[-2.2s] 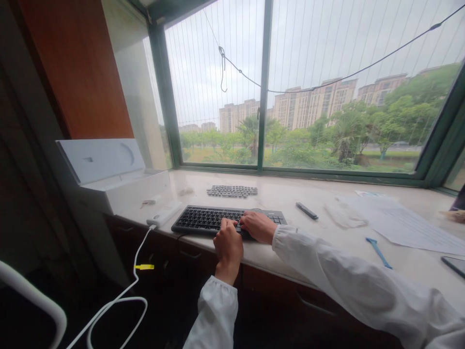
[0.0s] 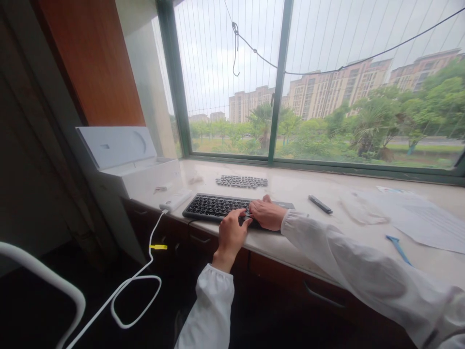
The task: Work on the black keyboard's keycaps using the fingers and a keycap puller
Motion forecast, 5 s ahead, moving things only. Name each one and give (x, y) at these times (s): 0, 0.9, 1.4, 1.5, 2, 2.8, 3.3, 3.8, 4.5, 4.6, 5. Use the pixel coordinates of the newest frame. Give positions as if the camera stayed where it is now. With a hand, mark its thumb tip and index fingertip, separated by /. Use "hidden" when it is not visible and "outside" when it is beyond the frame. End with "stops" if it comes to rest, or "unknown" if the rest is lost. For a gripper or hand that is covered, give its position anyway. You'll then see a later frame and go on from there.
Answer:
right hand: (254, 214)/(254, 214) (252, 215)/(249, 216) (253, 215)/(249, 215) (252, 215)/(247, 213) (252, 213)/(252, 213) (254, 218)/(251, 212) (254, 217)/(251, 212) (254, 216)/(255, 217) (254, 216)/(253, 214) (256, 217)/(253, 213) (251, 216)/(243, 214)

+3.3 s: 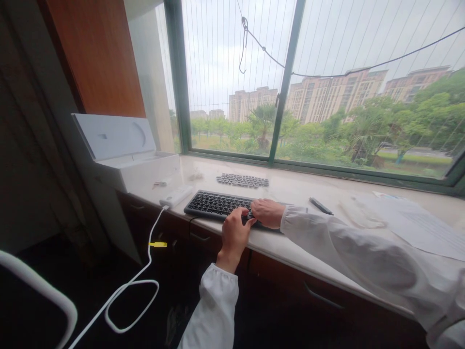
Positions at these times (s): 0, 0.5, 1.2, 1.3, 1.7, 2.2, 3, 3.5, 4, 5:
left hand: (254, 220)/(249, 213) (254, 220)/(249, 213) (253, 220)/(249, 212) (254, 220)/(249, 212) (247, 215)/(247, 210) (240, 215)/(248, 212) stops

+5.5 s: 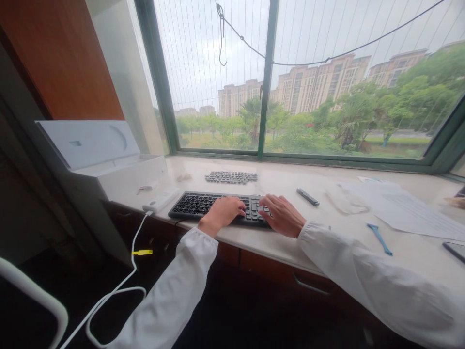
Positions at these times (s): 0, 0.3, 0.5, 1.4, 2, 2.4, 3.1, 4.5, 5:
left hand: (245, 213)/(246, 210) (243, 212)/(243, 212) (244, 209)/(243, 212) (239, 210)/(238, 211) (243, 207)/(241, 208) (243, 207)/(241, 209) (235, 210)/(235, 210) (234, 208)/(236, 208) (238, 210)/(240, 208)
right hand: (261, 211)/(261, 208) (260, 217)/(260, 213) (260, 217)/(260, 214) (260, 217)/(260, 215) (260, 216)/(260, 215) (260, 217)/(260, 215) (260, 217)/(259, 215) (255, 223)/(248, 215) (255, 220)/(249, 210)

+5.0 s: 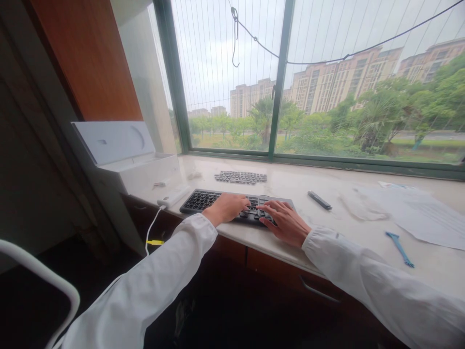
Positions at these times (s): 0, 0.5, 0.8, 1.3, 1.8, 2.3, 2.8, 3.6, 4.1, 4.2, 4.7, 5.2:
dark gray pen-shaped keycap puller: (320, 201) (320, 201) (320, 201) (318, 200) (256, 194) (238, 204) (260, 196) (252, 207) (251, 197) (249, 198) (241, 193) (240, 195)
left hand: (246, 208)/(248, 207) (250, 210)/(249, 211) (249, 209)/(250, 209) (250, 206)/(251, 208) (241, 204)/(236, 190) (242, 207)/(240, 204) (252, 218)/(246, 207) (252, 219)/(246, 208) (252, 219)/(242, 202) (252, 218)/(243, 203) (252, 219)/(239, 204) (251, 218)/(234, 206)
right hand: (263, 219)/(257, 209) (262, 223)/(259, 211) (267, 213)/(265, 202) (318, 203)/(325, 202) (263, 193)/(266, 193) (247, 195)/(241, 193) (255, 204)/(258, 205) (249, 213)/(252, 212) (247, 205)/(251, 205) (243, 204)/(248, 205) (236, 198)/(240, 197) (235, 199)/(239, 198)

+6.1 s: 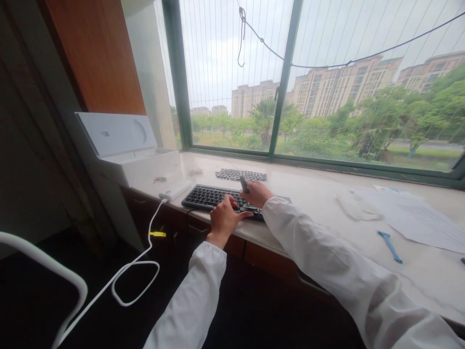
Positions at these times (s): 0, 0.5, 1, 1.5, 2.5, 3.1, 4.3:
dark gray pen-shaped keycap puller: (245, 187) (240, 192) (240, 191) (236, 192) (253, 198) (252, 203) (249, 206)
right hand: (243, 193)/(243, 192) (238, 196)/(239, 193) (239, 197)/(239, 193) (233, 199)/(237, 194) (249, 208)/(249, 204) (249, 208)/(250, 204) (256, 209)/(256, 207)

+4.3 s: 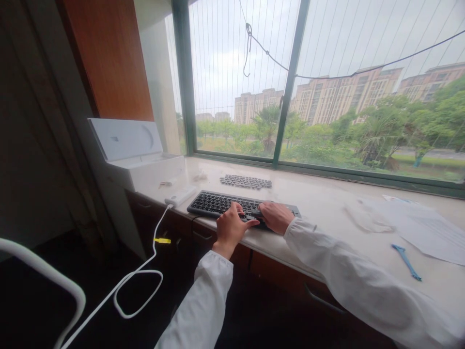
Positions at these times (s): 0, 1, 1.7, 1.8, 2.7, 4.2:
dark gray pen-shaped keycap puller: (256, 213) (258, 215) (280, 208) (285, 212) (293, 214) (294, 214)
left hand: (258, 220)/(241, 210) (257, 219)/(241, 210) (258, 221)/(246, 210) (257, 218)/(251, 210) (259, 214)/(257, 215) (251, 215)/(251, 214)
right hand: (262, 217)/(262, 215) (266, 219)/(262, 214) (274, 210)/(275, 212) (279, 213)/(279, 213) (290, 214)/(291, 203) (290, 215)/(289, 209)

